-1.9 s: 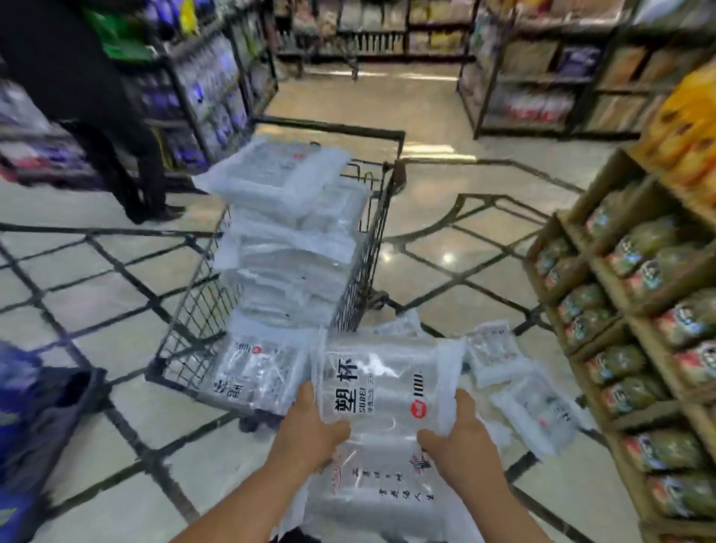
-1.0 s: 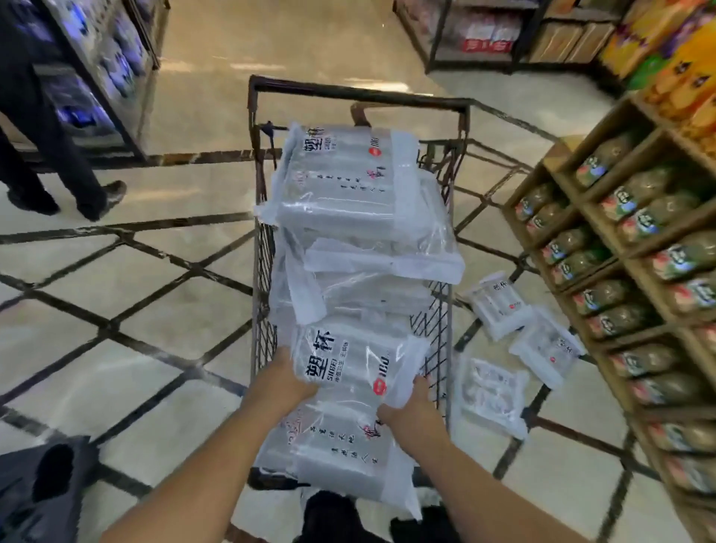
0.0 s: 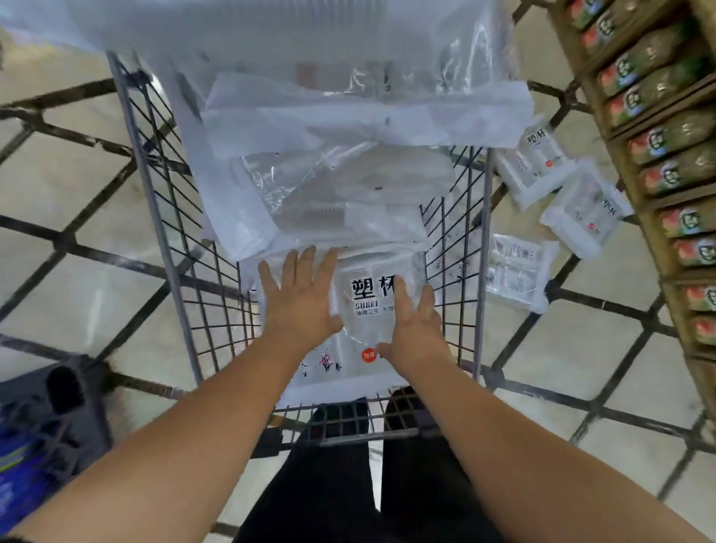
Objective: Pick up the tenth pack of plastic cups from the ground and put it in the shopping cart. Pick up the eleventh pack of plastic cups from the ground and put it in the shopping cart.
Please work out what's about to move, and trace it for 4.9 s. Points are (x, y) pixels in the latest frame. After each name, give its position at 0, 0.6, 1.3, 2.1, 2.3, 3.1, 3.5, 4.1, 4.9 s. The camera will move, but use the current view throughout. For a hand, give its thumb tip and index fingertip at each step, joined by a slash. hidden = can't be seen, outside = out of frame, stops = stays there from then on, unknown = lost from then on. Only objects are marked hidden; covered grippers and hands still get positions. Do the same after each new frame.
clear pack of plastic cups: (345, 319) (336, 322) (349, 338) (348, 327) (348, 327) (348, 327) (348, 327) (348, 327) hidden
clear pack of plastic cups: (517, 270) (517, 270) (517, 270) (517, 270) (517, 270) (518, 266) (527, 270) outside (401, 408)
left hand: (340, 318)/(332, 247) (309, 341)/(308, 270) (411, 350)/(403, 250) outside/(713, 247) outside/(680, 246) (504, 278)/(489, 253) (514, 285)/(500, 257) (683, 266)/(637, 209) (425, 436)/(306, 461)
right hand: (375, 347)/(400, 275) (366, 345)/(388, 272) (542, 384)/(584, 332) outside outside (531, 286)/(550, 275) (534, 292)/(552, 278) outside (475, 389)/(406, 287)

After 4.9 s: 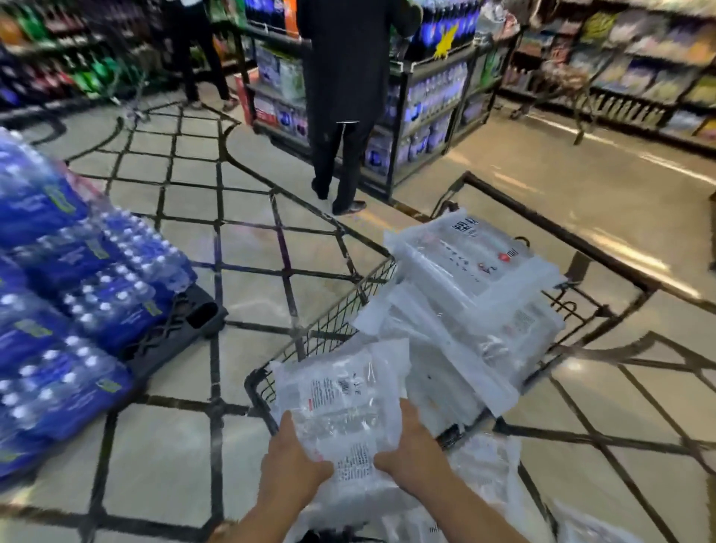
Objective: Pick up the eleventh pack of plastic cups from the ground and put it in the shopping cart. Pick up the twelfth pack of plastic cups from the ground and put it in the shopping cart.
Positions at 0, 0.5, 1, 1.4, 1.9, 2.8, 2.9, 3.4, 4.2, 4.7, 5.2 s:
clear pack of plastic cups: (345, 423) (347, 427) (345, 426) (351, 415) (328, 405) (328, 405) (328, 405) (328, 405) (328, 405) (328, 405) hidden
clear pack of plastic cups: (455, 540) (455, 540) (455, 540) (455, 540) (455, 540) (455, 540) (455, 540) (446, 527) outside outside (354, 429)
left hand: (331, 466)/(288, 410) (337, 433)/(296, 404) (331, 439)/(313, 385) (360, 434)/(352, 371) (483, 490)/(485, 421) outside/(459, 534) outside/(436, 525) outside/(402, 516) outside/(510, 488) (490, 533)/(438, 449) (326, 406)/(319, 356)
right hand: (373, 465)/(394, 402) (379, 426)/(389, 382) (379, 423)/(397, 372) (429, 443)/(463, 407) outside outside outside (468, 538)/(488, 519) outside outside (392, 451)/(428, 461)

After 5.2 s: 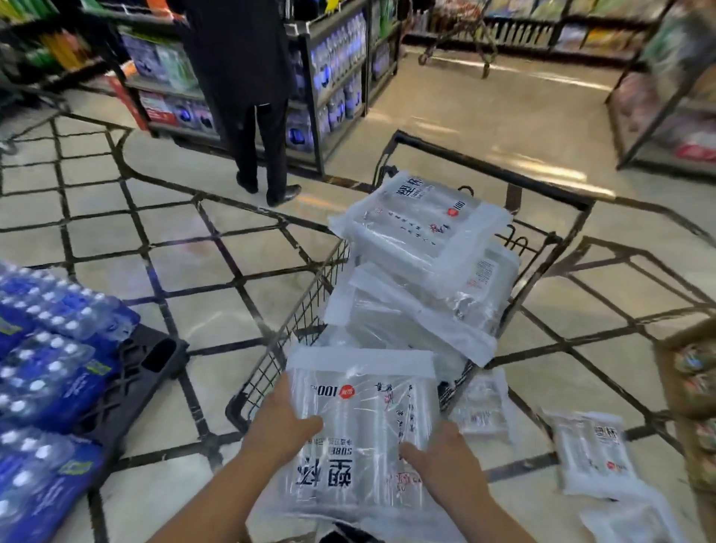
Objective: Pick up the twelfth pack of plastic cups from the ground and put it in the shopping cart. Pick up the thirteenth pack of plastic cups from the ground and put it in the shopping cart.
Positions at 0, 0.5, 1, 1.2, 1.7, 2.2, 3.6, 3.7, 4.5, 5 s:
clear pack of plastic cups: (358, 437) (340, 414) (344, 417) (336, 410) (310, 407) (310, 407) (310, 407) (310, 407) (310, 407) hidden
clear pack of plastic cups: (423, 454) (423, 454) (423, 454) (423, 454) (423, 454) (423, 454) (494, 484) (521, 482) (525, 462) (321, 468)
left hand: (322, 423)/(300, 371) (307, 396)/(293, 351) (321, 394)/(326, 345) (380, 412)/(378, 360) (553, 465)/(522, 419) (454, 450)/(438, 423) (474, 492)/(447, 463) (496, 488)/(465, 456) (505, 504)/(399, 495) (317, 494)/(236, 524)
right hand: (401, 442)/(438, 437) (369, 429)/(408, 426) (399, 428)/(429, 420) (466, 440)/(498, 431) (590, 476)/(616, 455) (493, 470)/(509, 458) (505, 504)/(514, 480) (537, 508)/(542, 477) unknown

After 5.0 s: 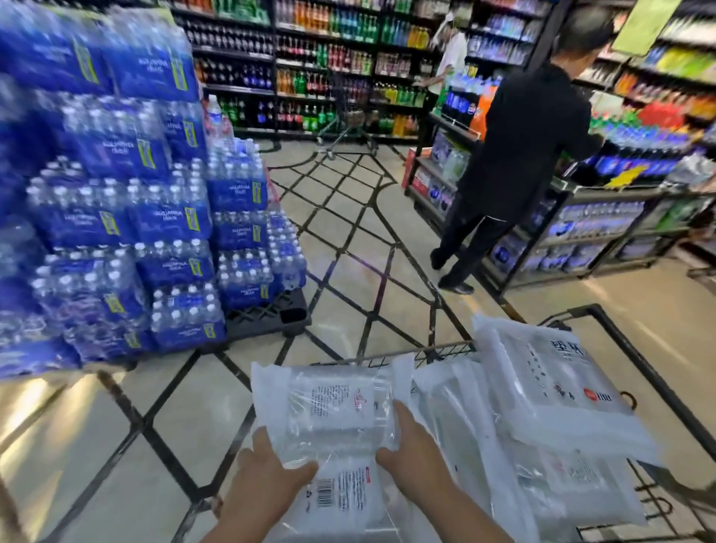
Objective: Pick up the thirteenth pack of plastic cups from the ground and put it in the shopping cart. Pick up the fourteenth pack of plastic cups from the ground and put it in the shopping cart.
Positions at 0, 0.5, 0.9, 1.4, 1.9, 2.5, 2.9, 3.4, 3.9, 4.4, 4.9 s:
clear pack of plastic cups: (336, 448) (367, 448) (366, 449) (352, 432) (331, 443) stops
left hand: (317, 464)/(266, 428) (350, 443)/(312, 423) (348, 457)/(318, 435) (392, 469)/(388, 401) outside outside outside outside outside outside outside/(452, 482)
right hand: (379, 452)/(392, 398) (405, 436)/(414, 398) (408, 444)/(416, 406) (427, 488)/(441, 441) outside unknown

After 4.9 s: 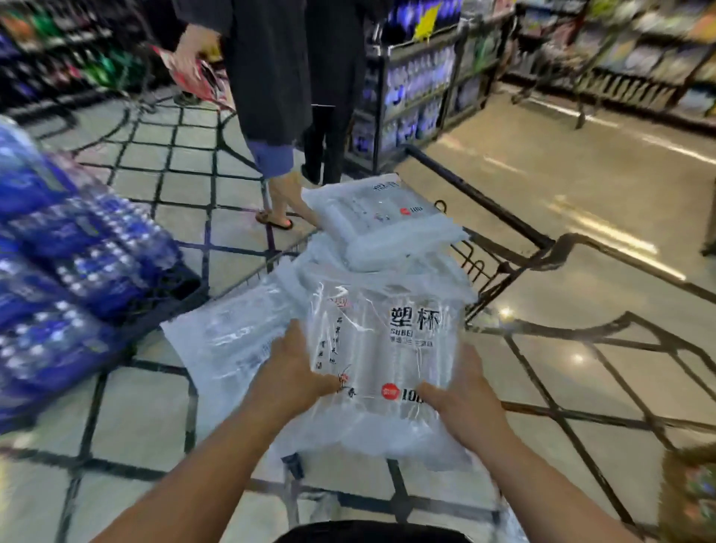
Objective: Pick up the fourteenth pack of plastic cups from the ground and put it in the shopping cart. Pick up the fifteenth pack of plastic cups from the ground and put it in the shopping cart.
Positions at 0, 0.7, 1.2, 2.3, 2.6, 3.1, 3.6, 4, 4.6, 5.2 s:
clear pack of plastic cups: (380, 364) (277, 326) (264, 322) (264, 322) (264, 322) (264, 322) (264, 322) (264, 322) hidden hidden
clear pack of plastic cups: (544, 524) (544, 524) (544, 524) (544, 524) (544, 524) (537, 520) (563, 521) (562, 445) (321, 323) (284, 322)
left hand: (343, 382)/(296, 320) (240, 335)/(209, 294) (327, 318)/(324, 268) (669, 512)/(639, 456) (569, 518)/(555, 482) (526, 531)/(505, 487) (558, 504)/(542, 447) (567, 449)/(532, 379) (274, 333)/(226, 277) (227, 312)/(191, 268)
right hand: (415, 384)/(448, 340) (297, 329)/(331, 300) (374, 325)/(395, 317) outside outside outside outside (660, 499)/(677, 463) (374, 338)/(402, 299) (302, 319)/(346, 283)

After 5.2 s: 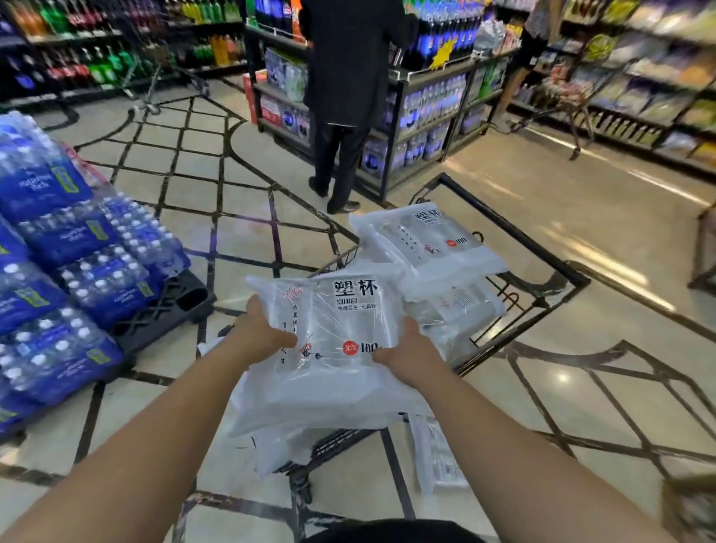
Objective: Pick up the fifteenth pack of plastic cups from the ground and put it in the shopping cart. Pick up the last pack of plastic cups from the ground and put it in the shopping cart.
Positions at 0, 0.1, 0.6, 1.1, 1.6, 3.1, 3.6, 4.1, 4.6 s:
clear pack of plastic cups: (324, 345) (323, 344) (300, 351) stops
clear pack of plastic cups: (439, 453) (439, 453) (439, 453) (439, 453) (439, 453) (627, 456) (481, 384) (343, 307) (364, 317)
left hand: (296, 341)/(254, 292) (296, 343)/(254, 284) (478, 363)/(480, 303) (585, 421)/(561, 383) (489, 436)/(482, 426) (608, 421)/(574, 399) (452, 353)/(411, 331) (299, 280)/(273, 273) (331, 294)/(295, 277)
right hand: (370, 351)/(408, 315) (367, 352)/(407, 316) (532, 394)/(570, 379) (676, 475)/(711, 470) (511, 478)/(530, 478) (699, 472)/outside (536, 390)/(576, 325) (375, 303)/(420, 269) (398, 317)/(434, 299)

